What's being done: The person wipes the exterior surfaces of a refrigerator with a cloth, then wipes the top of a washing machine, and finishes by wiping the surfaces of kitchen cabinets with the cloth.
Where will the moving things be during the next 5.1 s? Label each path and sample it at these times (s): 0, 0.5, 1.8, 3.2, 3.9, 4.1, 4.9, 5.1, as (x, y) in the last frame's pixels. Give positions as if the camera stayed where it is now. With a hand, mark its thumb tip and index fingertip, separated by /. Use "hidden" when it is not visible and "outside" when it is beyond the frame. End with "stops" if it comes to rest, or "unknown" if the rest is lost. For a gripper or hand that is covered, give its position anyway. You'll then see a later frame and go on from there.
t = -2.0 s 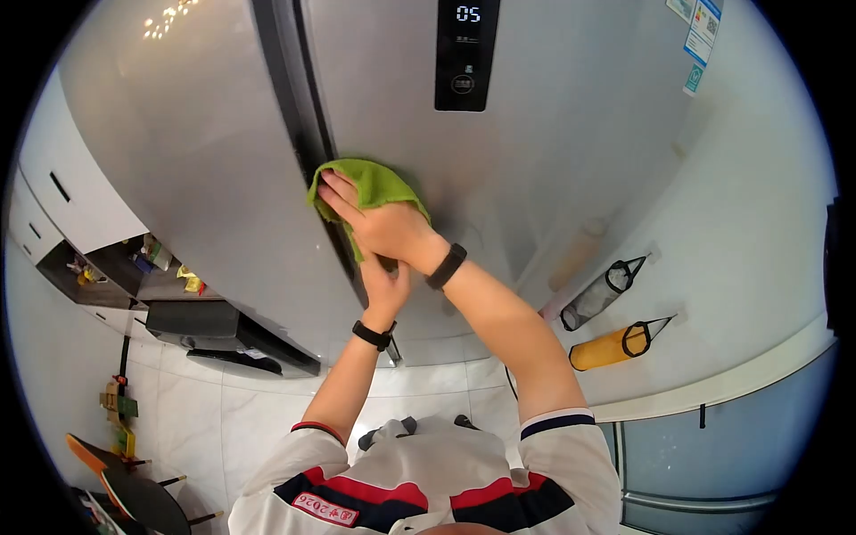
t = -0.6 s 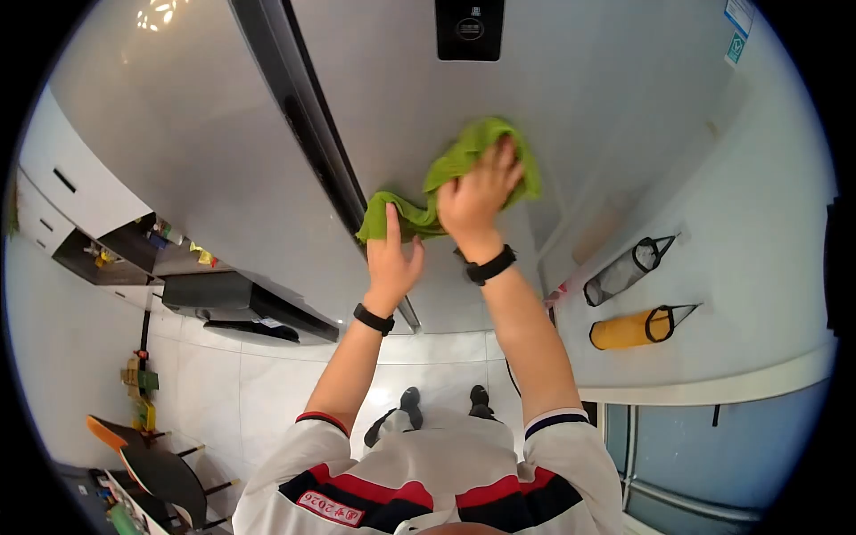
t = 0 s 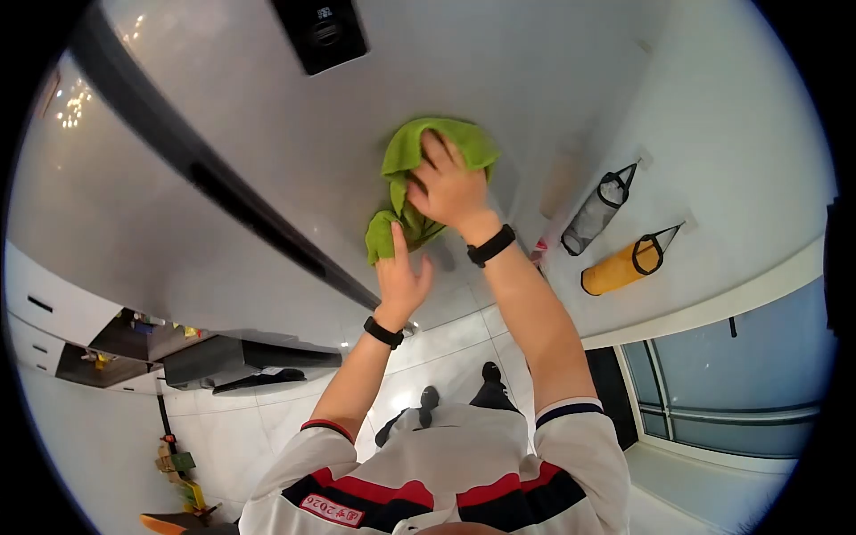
green cleaning cloth: (408, 163) (546, 147) (521, 219) (435, 185) (497, 218) (497, 194) (482, 239) (446, 240)
left hand: (423, 255)/(391, 221) (513, 211)/(498, 173) (500, 218)/(510, 205) (403, 261)/(403, 226) (473, 237)/(479, 202) (439, 220)/(424, 185) (457, 251)/(468, 228) (401, 256)/(402, 228)
right hand: (408, 178)/(412, 162) (555, 125)/(581, 105) (539, 213)/(551, 202) (441, 179)/(450, 151) (518, 214)/(526, 208) (522, 176)/(540, 154) (500, 241)/(509, 233) (476, 236)/(489, 222)

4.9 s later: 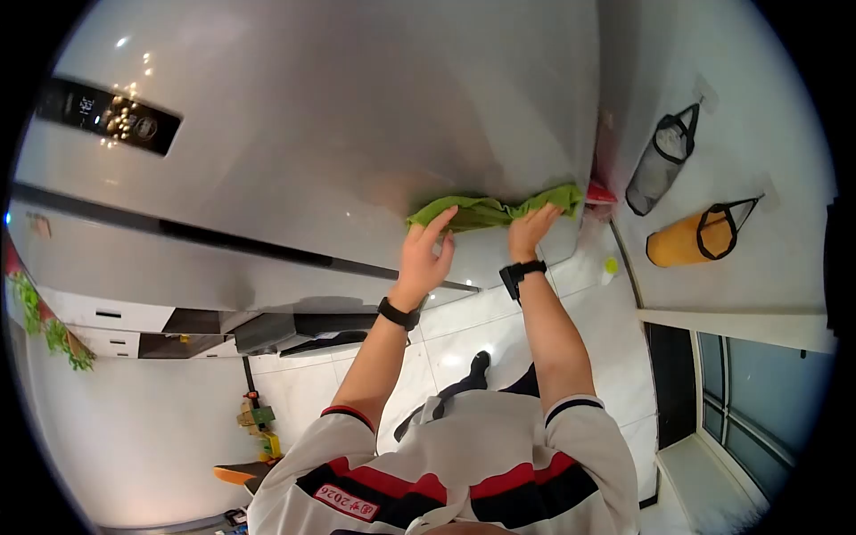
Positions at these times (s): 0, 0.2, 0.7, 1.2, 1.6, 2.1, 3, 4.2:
green cleaning cloth: (494, 211) (433, 222) (303, 194) (386, 234) (357, 220) (457, 212) (524, 198) (442, 220)
left hand: (445, 235)/(452, 209) (373, 250)/(362, 224) (314, 250)/(269, 228) (376, 275)/(346, 248) (374, 284)/(344, 259) (404, 260)/(397, 239) (458, 231)/(453, 207) (387, 267)/(368, 241)
right hand: (530, 208)/(542, 197) (484, 209)/(498, 192) (294, 208)/(291, 174) (376, 236)/(388, 213) (333, 233)/(347, 212) (476, 183)/(507, 164) (535, 172)/(563, 162) (453, 196)/(484, 181)

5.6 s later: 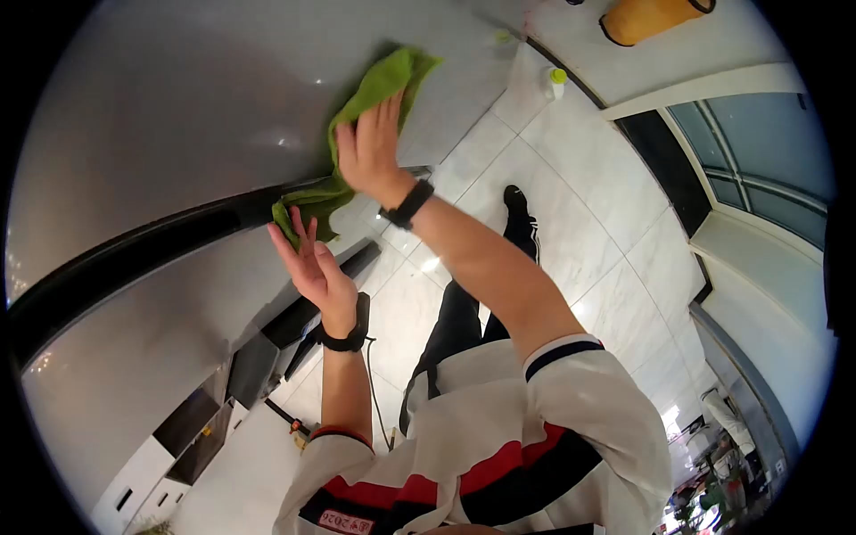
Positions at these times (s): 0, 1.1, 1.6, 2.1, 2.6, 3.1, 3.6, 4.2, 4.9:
green cleaning cloth: (341, 140) (315, 199) (172, 216) (211, 267) (200, 264) (157, 338) (124, 391) (103, 419) (191, 301)
left hand: (315, 241)/(268, 221) (251, 295)/(208, 282) (215, 329)/(172, 319) (204, 350)/(164, 337) (201, 334)/(170, 323) (185, 376)/(153, 366) (160, 421)/(129, 416) (143, 428)/(111, 429) (199, 333)/(154, 346)
right hand: (332, 127)/(367, 76) (349, 150)/(353, 117) (174, 201)/(147, 179) (214, 194)/(176, 176) (200, 182)/(161, 128) (107, 256)/(49, 242) unknown

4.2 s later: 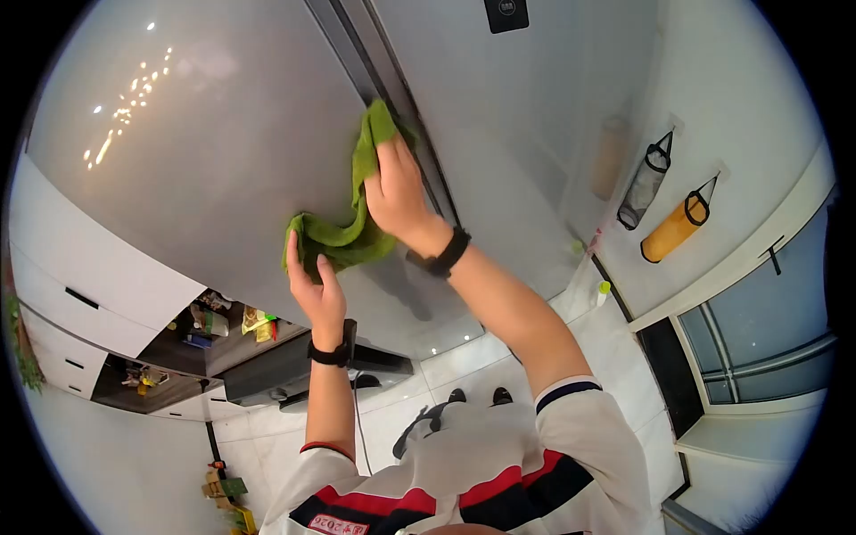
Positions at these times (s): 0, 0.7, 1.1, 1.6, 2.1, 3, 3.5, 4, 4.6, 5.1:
green cleaning cloth: (358, 214) (400, 249) (414, 286) (417, 267) (420, 281) (412, 266) (439, 297) (444, 299) (453, 303) (452, 297)
left hand: (320, 257)/(294, 231) (372, 271)/(348, 247) (404, 301)/(392, 276) (401, 299)/(381, 272) (400, 299)/(384, 272) (402, 295)/(380, 269) (423, 316)/(421, 290) (423, 310)/(423, 288) (445, 306)/(449, 288) (443, 305)/(444, 284)
right hand: (371, 164)/(376, 114) (411, 236)/(425, 202) (448, 290)/(456, 277) (433, 256)/(445, 235) (457, 277)/(462, 267) (422, 251)/(434, 238) (453, 303)/(467, 299) (464, 295)/(470, 291) (481, 310)/(475, 310) (471, 298)/(471, 299)

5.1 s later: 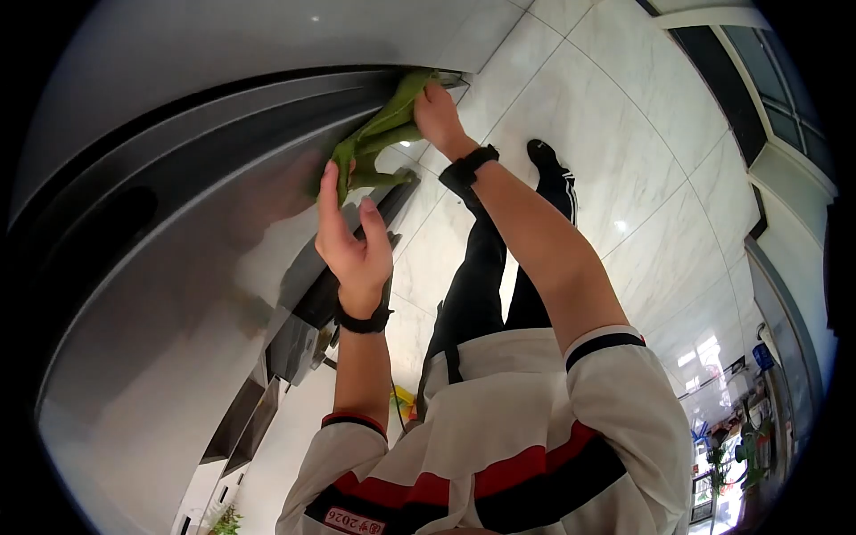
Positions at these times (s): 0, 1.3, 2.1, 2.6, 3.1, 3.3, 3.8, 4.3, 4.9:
green cleaning cloth: (377, 134) (404, 124) (298, 171) (360, 177) (296, 205) (329, 205) (353, 162) (345, 163) (222, 310)
left hand: (364, 199)/(328, 161) (395, 170)/(376, 138) (316, 260)/(260, 246) (334, 253)/(294, 231) (286, 304)/(237, 299) (290, 298)/(240, 289) (332, 241)/(292, 217) (326, 249)/(286, 223) (263, 366)/(207, 359)
right hand: (416, 91)/(417, 91) (422, 104)/(417, 93) (294, 184)/(282, 123) (373, 134)/(379, 92) (294, 187)/(282, 130) (350, 151)/(350, 105) (376, 113)/(372, 100) (372, 102)/(373, 103) (201, 254)/(160, 222)

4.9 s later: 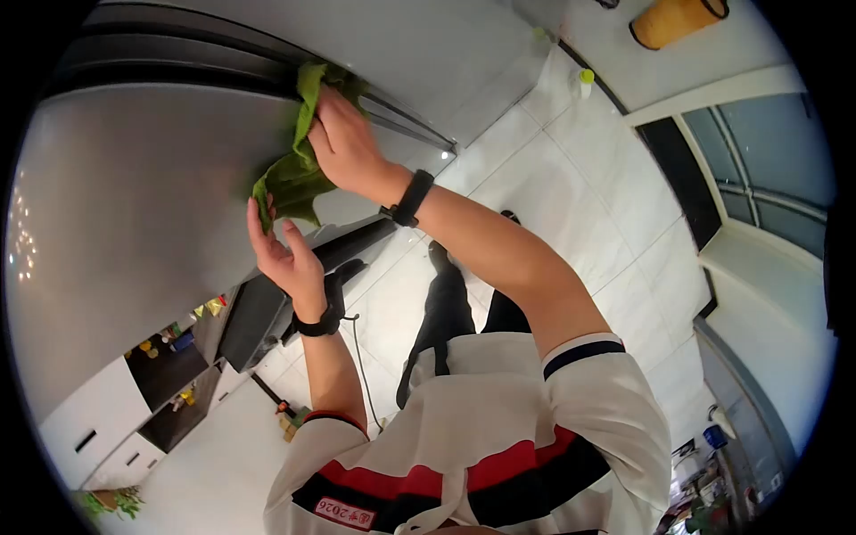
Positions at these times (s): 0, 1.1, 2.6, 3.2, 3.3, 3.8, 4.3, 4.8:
green cleaning cloth: (297, 160) (273, 370) (260, 322) (243, 356) (246, 354) (257, 324) (257, 316) (241, 346)
left hand: (285, 221)/(251, 200) (265, 393)/(261, 393) (263, 343)/(248, 332) (241, 365)/(235, 360) (242, 362)/(233, 358) (262, 342)/(245, 330) (257, 337)/(243, 324) (242, 360)/(229, 351)
right hand: (316, 121)/(309, 96) (282, 336)/(275, 333) (272, 313)/(257, 295) (252, 358)/(243, 348) (252, 350)/(244, 339) (267, 312)/(255, 296) (264, 296)/(254, 277) (243, 335)/(233, 316)

